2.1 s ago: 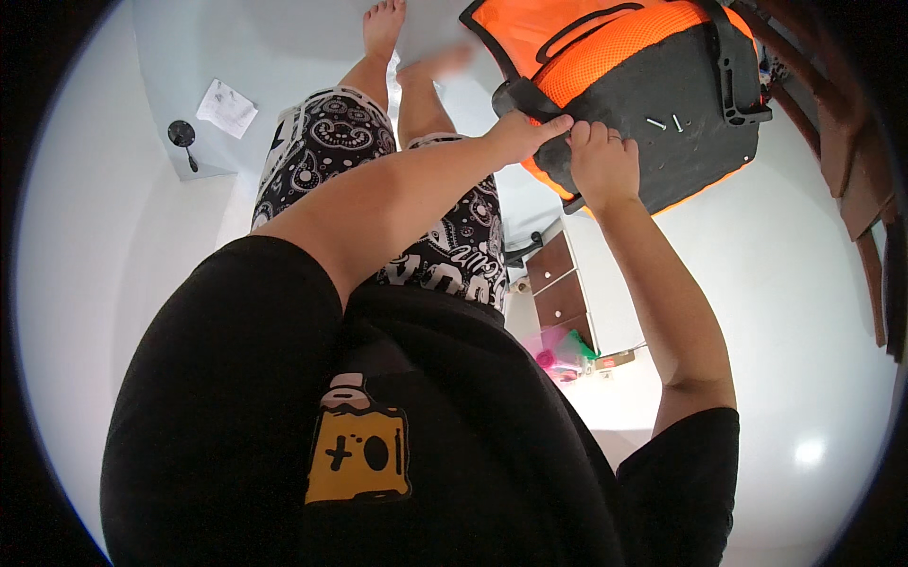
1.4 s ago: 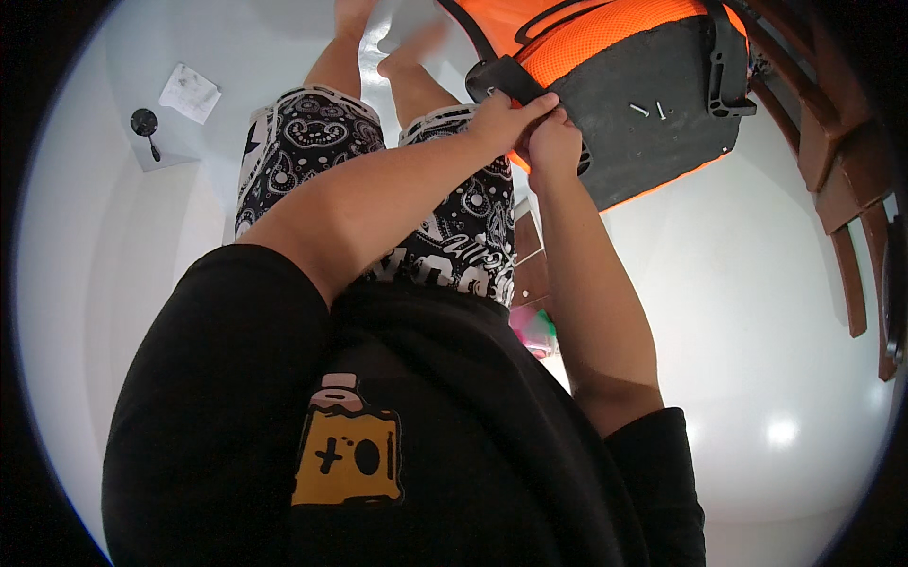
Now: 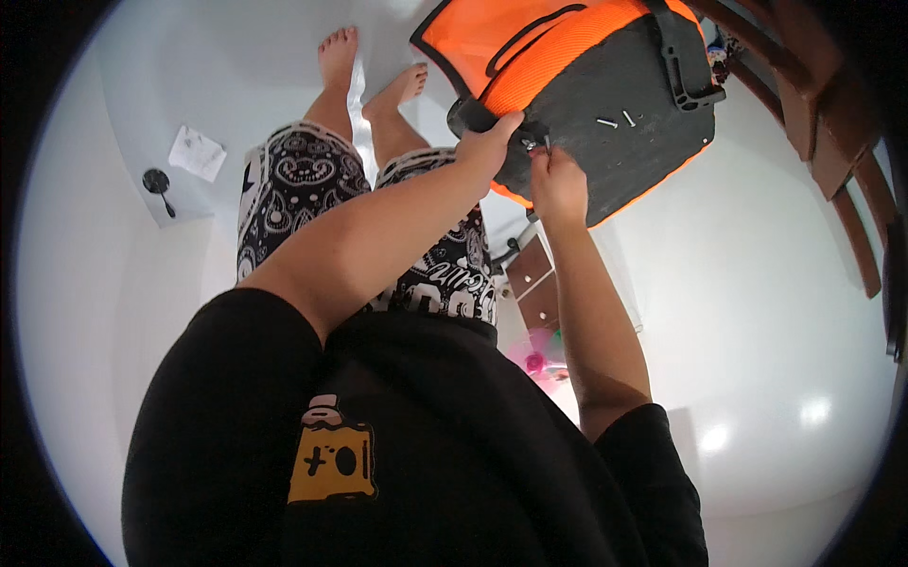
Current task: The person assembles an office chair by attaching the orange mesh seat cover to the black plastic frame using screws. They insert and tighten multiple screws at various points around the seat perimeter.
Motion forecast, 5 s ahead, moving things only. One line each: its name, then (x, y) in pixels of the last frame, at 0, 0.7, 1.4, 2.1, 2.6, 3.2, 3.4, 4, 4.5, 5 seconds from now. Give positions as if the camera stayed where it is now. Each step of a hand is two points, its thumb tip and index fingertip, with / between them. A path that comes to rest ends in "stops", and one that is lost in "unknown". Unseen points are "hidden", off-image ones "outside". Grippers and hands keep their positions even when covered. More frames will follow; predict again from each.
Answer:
silver hex key: (548, 143) (547, 114) (497, 159) (460, 194) (409, 204) hidden hidden hidden hidden hidden
silver screw: (529, 145) hidden hidden hidden (416, 191) hidden hidden hidden hidden hidden
black plastic armrest: (490, 122) (499, 121) (541, 143) (506, 178) (505, 189) (532, 229) (531, 229) (533, 229) (525, 224) (536, 228)
left hand: (516, 114)/(498, 132) (477, 97)/(454, 105) (489, 80)/(460, 52) (484, 147)/(471, 141) (483, 170)/(471, 163) (487, 216)/(481, 208) (486, 218)/(481, 209) (488, 218)/(485, 211) (477, 216)/(461, 209) (489, 208)/(482, 198)
right hand: (544, 152)/(544, 156) (560, 117)/(559, 121) (505, 159)/(505, 154) (453, 184)/(464, 184) (409, 195)/(418, 188) (359, 165)/(351, 163) (359, 160)/(349, 157) (364, 159)/(354, 151) (364, 153)/(354, 143) (366, 151)/(364, 149)

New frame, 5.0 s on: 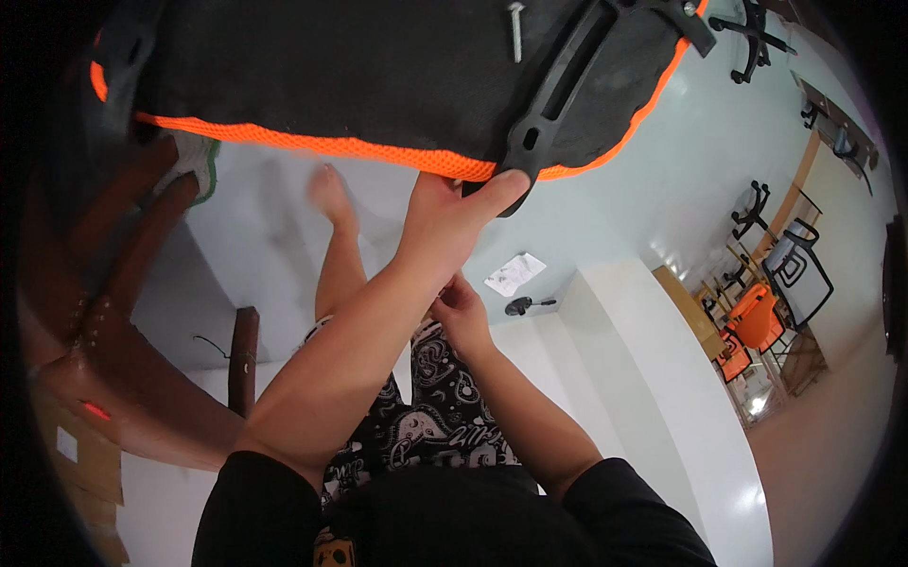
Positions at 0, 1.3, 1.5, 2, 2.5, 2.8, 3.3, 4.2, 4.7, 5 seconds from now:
silver hex key: hidden (466, 214) (493, 221) (478, 207) (465, 196) (459, 190) (439, 178) (427, 177) (443, 175) (536, 180)
silver screw: hidden (411, 372) (321, 534) (258, 409) hidden hidden hidden hidden hidden (215, 452)
black plastic armrest: (555, 102) (474, 26) (351, 94) (351, 94) (548, 50) (536, 60) (497, 55) (431, 116) (396, 138) (368, 182)
left hand: (516, 172)/(506, 158) (404, 211)/(405, 193) (361, 263)/(341, 243) (293, 214)/(295, 196) (465, 241)/(413, 179) (473, 217)/(434, 174) (452, 228)/(423, 175) (443, 239)/(418, 185) (437, 241)/(396, 183) (433, 248)/(386, 194)
right hand: (424, 291)/(425, 286) (427, 225)/(437, 188) (445, 227)/(454, 197) (437, 223)/(451, 200) (475, 194)/(520, 198) (463, 195)/(512, 195) (440, 209)/(488, 215) (436, 209)/(485, 203) (440, 197)/(492, 209) (525, 200)/(526, 205)

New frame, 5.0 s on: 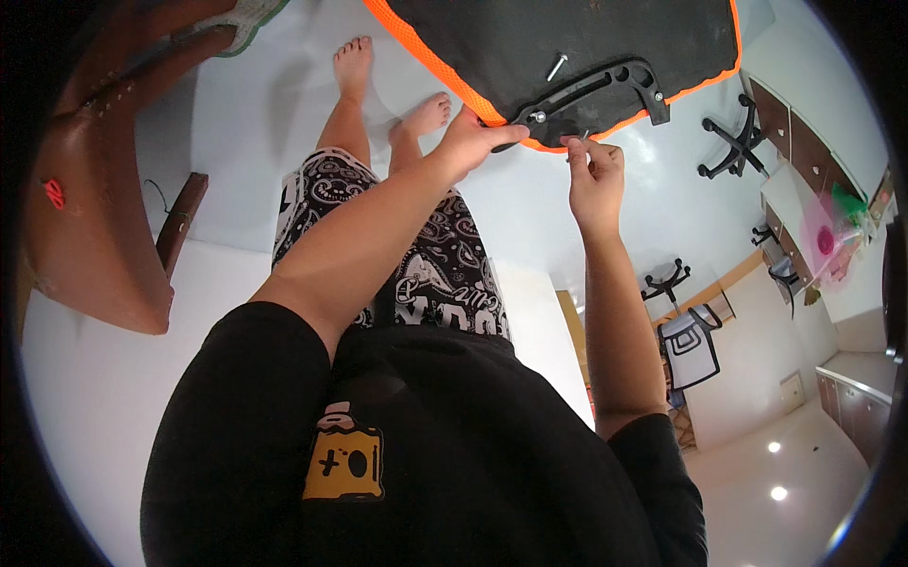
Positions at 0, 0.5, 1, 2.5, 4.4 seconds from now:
silver hex key: (583, 137) (567, 123) (530, 97) (523, 101) (517, 111)
silver screw: (539, 116) (539, 116) (509, 114) (493, 124) (497, 120)
black plastic armrest: (567, 96) (550, 84) (546, 78) (533, 84) (536, 84)
left hand: (535, 137)/(507, 107) (502, 113)/(495, 105) (499, 105)/(497, 99) stops
right hand: (577, 142)/(570, 147) (577, 130)/(571, 119) (539, 99)/(537, 90) (531, 107)/(525, 101) (520, 119)/(520, 114)

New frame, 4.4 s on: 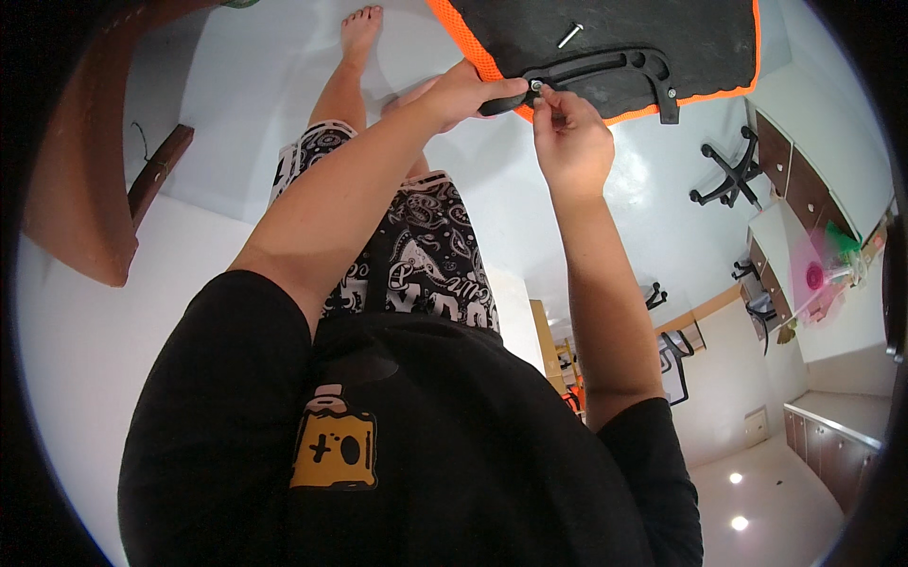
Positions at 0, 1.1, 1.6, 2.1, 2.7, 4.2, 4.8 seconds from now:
silver hex key: (541, 95) (541, 94) (545, 95) (542, 83) (571, 94) (557, 90) (533, 133)
silver screw: (535, 85) (535, 85) (539, 86) (548, 86) (558, 85) (551, 80) (548, 89)
black plastic armrest: (567, 68) (567, 69) (568, 71) (575, 81) (570, 77) (504, 88) (490, 106)
left hand: (524, 86)/(516, 82) (485, 83)/(509, 91) (490, 87)/(509, 94) (508, 92)/(528, 101) (486, 84)/(525, 97) (509, 88)/(543, 94) (502, 109)/(535, 106)
right hand: (542, 104)/(543, 98) (536, 102)/(541, 97) (539, 103)/(547, 95) (550, 90)/(571, 100) (566, 94)/(572, 94) (559, 99)/(570, 91) (524, 144)/(529, 128)

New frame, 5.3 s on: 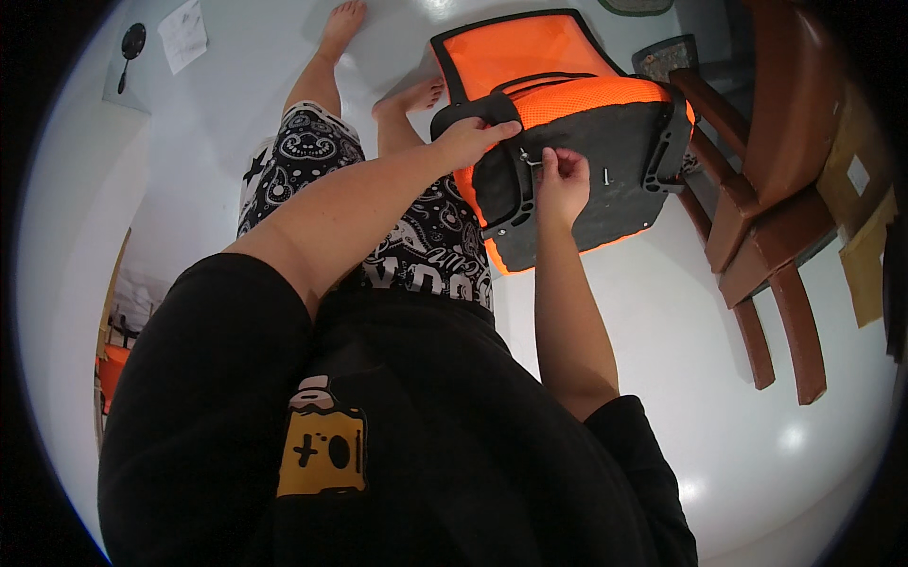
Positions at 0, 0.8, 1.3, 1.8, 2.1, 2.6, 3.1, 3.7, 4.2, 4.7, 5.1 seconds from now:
silver hex key: (535, 163) (534, 153) (530, 166) (538, 151) (546, 162) (528, 150) (537, 168) (525, 170) (534, 146) (546, 165) (554, 149)
right hand: (547, 150)/(548, 156) (536, 135)/(550, 136) (518, 173)/(525, 180) (540, 133)/(558, 134) (560, 158)/(570, 150) (527, 156)/(557, 137) (542, 177)/(546, 173) (534, 193)/(535, 169) (523, 188)/(527, 160) (531, 193)/(543, 162) (522, 194)/(542, 151)

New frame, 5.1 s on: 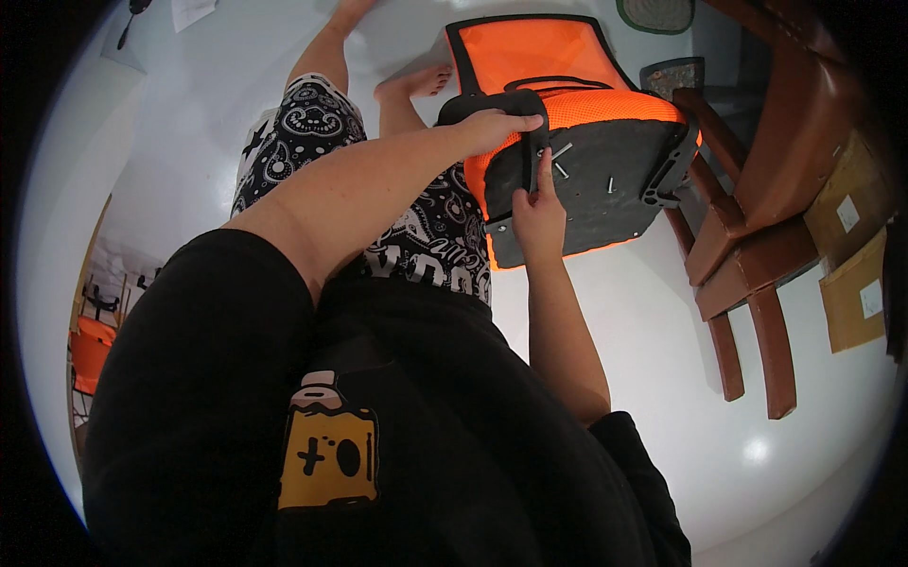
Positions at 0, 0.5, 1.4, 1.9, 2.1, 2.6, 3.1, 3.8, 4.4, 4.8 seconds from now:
silver hex key: (560, 152) (533, 169) (528, 170) (540, 143) (544, 150) (553, 166) (556, 164) (549, 162) (548, 163) (530, 166)
black plastic armrest: (525, 105) (525, 106) (527, 109) (535, 121) stops
left hand: (538, 122)/(513, 126) (538, 121)/(518, 129) (546, 136)/(505, 131) (530, 100)/(524, 111) (527, 98)/(523, 110) (524, 97)/(523, 110) (525, 97)/(525, 110) (524, 103)/(519, 113) (526, 100)/(525, 110) (524, 98)/(527, 114)
right hand: (525, 193)/(548, 153) (535, 192)/(538, 170) (538, 158)/(525, 176) (541, 145)/(547, 172) (545, 139)/(556, 160) (556, 167)/(568, 179) (550, 165)/(570, 168) (546, 170)/(567, 170) (545, 166)/(563, 173) (540, 157)/(509, 166)

